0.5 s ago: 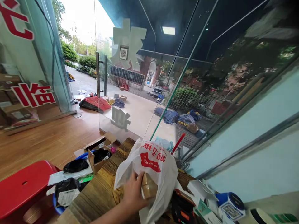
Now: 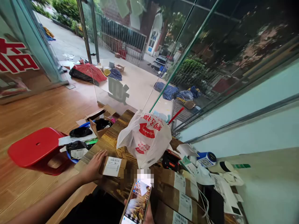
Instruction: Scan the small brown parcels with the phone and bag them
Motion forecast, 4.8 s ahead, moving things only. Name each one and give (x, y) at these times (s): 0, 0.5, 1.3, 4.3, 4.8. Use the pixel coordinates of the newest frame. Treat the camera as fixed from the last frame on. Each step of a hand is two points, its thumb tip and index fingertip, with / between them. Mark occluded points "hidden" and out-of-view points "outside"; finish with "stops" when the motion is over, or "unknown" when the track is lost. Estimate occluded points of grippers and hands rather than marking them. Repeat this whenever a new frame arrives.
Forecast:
smartphone: hidden (108, 200) (101, 190) hidden (137, 207)
small brown parcel with white label: (114, 167) (113, 160) (114, 158) (157, 182) (157, 182)
brown box with blue-white sticker: hidden hidden hidden (135, 149) (112, 183)
left hand: (100, 172)/(107, 151) (101, 167)/(106, 153) (101, 165)/(107, 151) (134, 140)/(132, 139) (107, 169)/(104, 154)

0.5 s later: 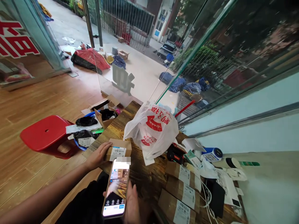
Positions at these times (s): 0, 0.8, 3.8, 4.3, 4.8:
smartphone: (117, 189) (110, 179) hidden (144, 196) (128, 192)
small brown parcel with white label: (119, 151) (120, 149) (161, 173) stops
brown box with blue-white sticker: hidden hidden (141, 141) (118, 171) (119, 165)
left hand: (108, 157)/(112, 144) (108, 154)/(113, 142) (141, 133)/(139, 132) (114, 159)/(110, 145) (106, 172)/(120, 154)
right hand: (135, 181)/(118, 174) (131, 175)/(115, 164) unknown

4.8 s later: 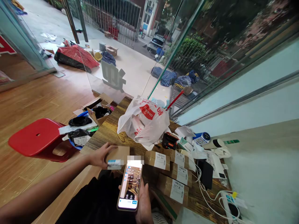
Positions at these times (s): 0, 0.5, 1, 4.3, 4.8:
smartphone: (127, 177) (109, 175) (108, 176) (137, 177) (123, 171)
brown box with blue-white sticker: (117, 157) (119, 149) (120, 150) (153, 172) (153, 172)
small brown parcel with white label: hidden hidden hidden (106, 148) (115, 148)
left hand: (105, 165)/(117, 148) (111, 149)/(117, 139) (112, 149)/(117, 139) (103, 137)/(99, 142) (99, 153)/(110, 137)

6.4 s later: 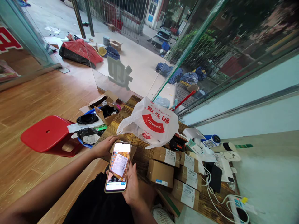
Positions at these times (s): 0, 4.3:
smartphone: (118, 167) (164, 184)
small brown parcel with white label: (125, 148) (194, 170)
left hand: (115, 152)/(120, 140) (127, 140)/(129, 145)
right hand: (136, 161)/(121, 153) (186, 192)/(165, 173)

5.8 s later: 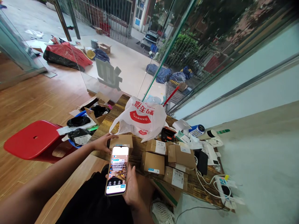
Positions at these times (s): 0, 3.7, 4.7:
smartphone: (118, 170) (134, 180) (114, 160)
small brown box with white label: (121, 143) (130, 140) (123, 141)
left hand: (112, 153)/(117, 137) (120, 137)/(133, 134) (112, 143)/(117, 137)
right hand: (134, 164)/(119, 157) (151, 180)/(139, 171) (131, 158)/(121, 149)

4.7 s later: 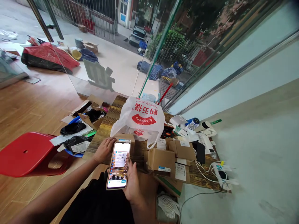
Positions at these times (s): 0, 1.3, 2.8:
smartphone: (119, 165) (131, 170) (139, 172)
small brown box with white label: (124, 143) (123, 148) (125, 151)
left hand: (112, 147)/(117, 140) (121, 138)/(120, 133) (135, 172)/(139, 159)
right hand: (135, 160)/(123, 153) (149, 169)/(133, 159) (153, 182)/(145, 161)

